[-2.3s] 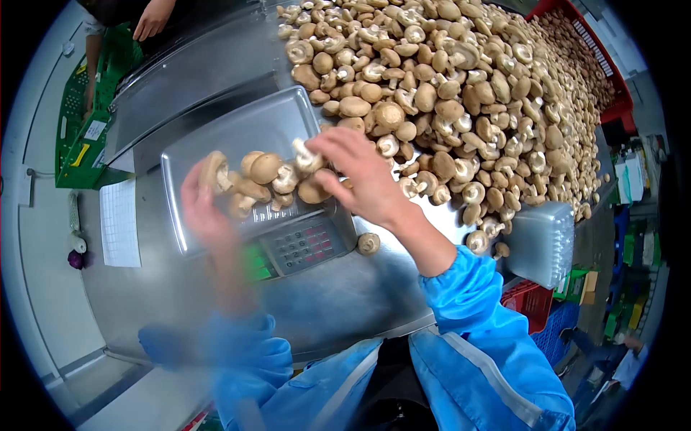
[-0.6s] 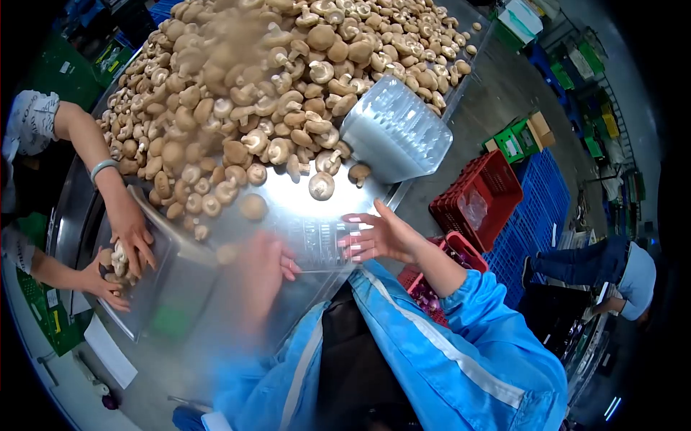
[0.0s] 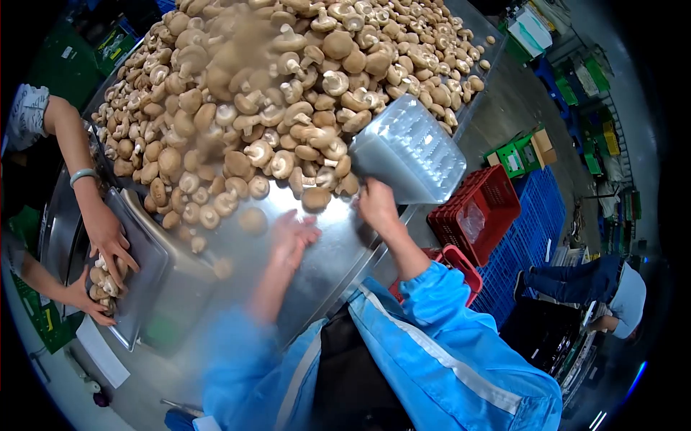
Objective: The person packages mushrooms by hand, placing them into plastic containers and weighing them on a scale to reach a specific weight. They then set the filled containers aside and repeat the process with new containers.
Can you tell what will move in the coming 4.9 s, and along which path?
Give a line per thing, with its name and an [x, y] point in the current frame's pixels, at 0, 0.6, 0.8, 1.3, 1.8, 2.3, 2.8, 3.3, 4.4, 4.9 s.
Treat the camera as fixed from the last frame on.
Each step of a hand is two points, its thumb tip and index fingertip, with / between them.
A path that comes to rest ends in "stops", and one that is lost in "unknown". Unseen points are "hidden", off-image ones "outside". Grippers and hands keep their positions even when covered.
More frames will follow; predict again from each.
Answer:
clear plastic tray: [333, 215] [297, 199] [291, 204] [195, 243] [133, 270] stops
brown mushroom: hidden hidden hidden [290, 225] [290, 225] [228, 244] [94, 289] hidden hidden hidden
left hand: [297, 221]/[293, 212] [279, 215]/[278, 205] [274, 225]/[272, 212] [178, 283]/[179, 268] [132, 302]/[131, 294] [125, 317]/[113, 304] [127, 280]/[103, 260] [123, 325]/[105, 306] [313, 243]/[301, 211] [293, 227]/[277, 202]
right hand: [365, 185]/[361, 184] [344, 182]/[338, 173] [341, 189]/[337, 178] [235, 220]/[231, 203] [157, 266]/[154, 239] [244, 251]/[227, 226] [125, 276]/[99, 256] [183, 254]/[167, 224] [319, 231]/[326, 189] [423, 195]/[461, 157]

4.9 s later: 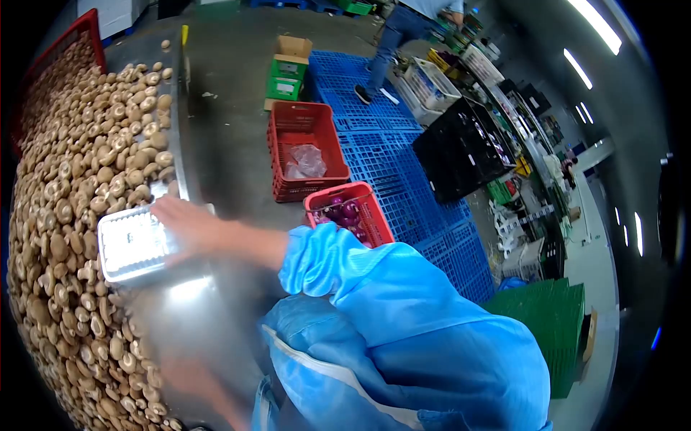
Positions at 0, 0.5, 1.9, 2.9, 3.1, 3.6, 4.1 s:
clear plastic tray: [135, 242] [140, 242] [157, 361] hidden hidden hidden hidden
left hand: [186, 354]/[162, 354] [185, 358]/[158, 364] [160, 385]/[156, 377] unknown
right hand: [171, 266]/[157, 209] [171, 266]/[157, 215] [153, 337]/[148, 328] unknown

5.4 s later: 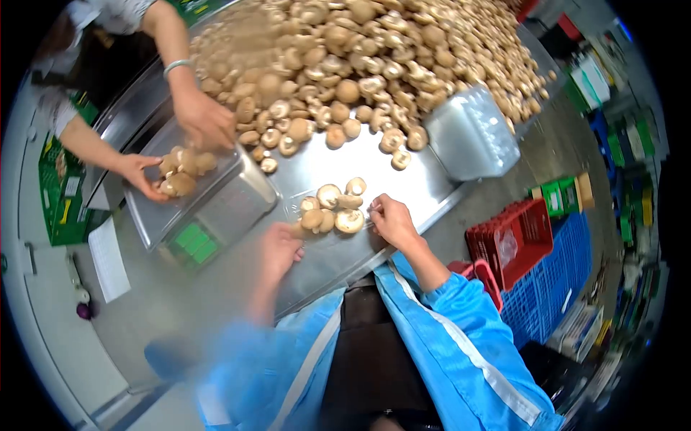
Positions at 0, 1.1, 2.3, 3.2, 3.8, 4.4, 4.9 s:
clear plastic tray: [333, 211] [191, 165] [191, 165] [191, 165] [197, 159] stops
brown mushroom: hidden [334, 140] [191, 163] [191, 163] [191, 163] [191, 163] hidden
left hand: [298, 241]/[293, 232] [156, 206]/[146, 196] [145, 197]/[142, 190] [176, 204]/[177, 190] [170, 159]/[168, 150] [173, 183]/[159, 166] [333, 213]/[332, 199]
right hand: [373, 212]/[372, 207] [336, 150]/[328, 122] [260, 148]/[251, 121] [258, 220]/[251, 193] [214, 168]/[210, 134] [356, 138]/[370, 100] [480, 160]/[510, 131]

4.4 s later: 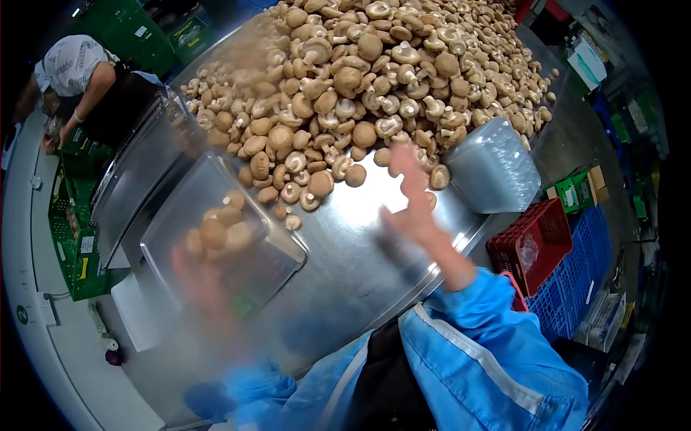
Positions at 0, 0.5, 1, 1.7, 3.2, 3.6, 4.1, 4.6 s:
clear plastic tray: hidden [512, 163] [523, 162] [437, 236] [385, 181] [251, 216] [204, 238] [204, 238]
brown mushroom: hidden hidden hidden hidden hidden hidden [207, 253] [194, 264]
left hand: [201, 265]/[182, 247] [367, 276]/[365, 262] [440, 273]/[442, 260] [393, 239]/[391, 241] [349, 202]/[336, 187] [227, 249]/[222, 237] [190, 276]/[176, 264] [203, 272]/[187, 258]
right hand: [384, 201]/[395, 159] [504, 198]/[532, 164] [511, 197]/[535, 167] [469, 232]/[457, 223] [425, 181]/[419, 170] [291, 206]/[292, 186] [281, 212]/[272, 182] [308, 197]/[295, 174]

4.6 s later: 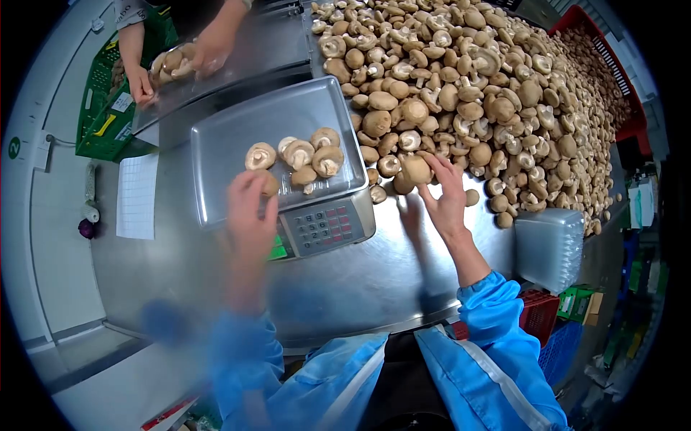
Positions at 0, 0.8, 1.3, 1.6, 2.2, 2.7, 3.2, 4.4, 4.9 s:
clear plastic tray: [295, 165] [295, 165] [295, 165] [295, 165] [308, 159] stops
clear plastic tray: hidden hidden hidden hidden hidden hidden [571, 240] [439, 209] [441, 173]
brown mushroom: [416, 169] [274, 170] [275, 170] hidden hidden hidden hidden hidden hidden
brown mushroom: hidden hidden [408, 188] [325, 134] [315, 145] hidden hidden hidden hidden
left hand: [271, 198]/[265, 174] [245, 205]/[226, 185] [266, 168]/[255, 142] [283, 145]/[284, 136] [295, 149]/[297, 121] [303, 149]/[296, 120] [419, 251]/[428, 233] [419, 204]/[415, 199] [413, 173]/[416, 159]
right hand: [421, 184]/[426, 157] [383, 177]/[379, 149] [403, 190]/[406, 167] [328, 154]/[341, 121] [328, 164]/[322, 136] [516, 235]/[547, 213] [559, 267]/[586, 251] [467, 215]/[465, 202] [473, 175]/[468, 174]

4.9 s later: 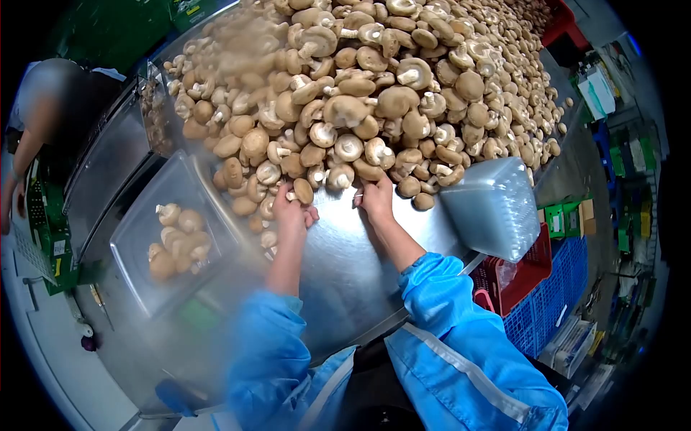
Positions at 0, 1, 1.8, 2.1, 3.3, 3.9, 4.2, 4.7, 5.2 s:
clear plastic tray: [179, 242] [179, 242] [179, 242] [179, 242] [186, 255] [181, 251] stops
clear plastic tray: [329, 183] [340, 252] stops
brown mushroom: [168, 214] [168, 214] [144, 217] hidden hidden hidden hidden hidden hidden
left hand: [297, 200]/[296, 183] [303, 284]/[287, 261] [148, 224]/[134, 207] [171, 253]/[164, 227] [205, 251]/[190, 224] [329, 265]/[306, 231] [323, 254]/[316, 235] [354, 277]/[337, 246] [324, 270]/[302, 240]
right hand: [363, 172]/[357, 173] [390, 271]/[395, 236] [402, 269]/[397, 245] [402, 268]/[396, 247] [401, 267]/[396, 250] [390, 269]/[401, 234] [383, 271]/[388, 243] [375, 245]/[380, 209] [387, 242]/[386, 239]

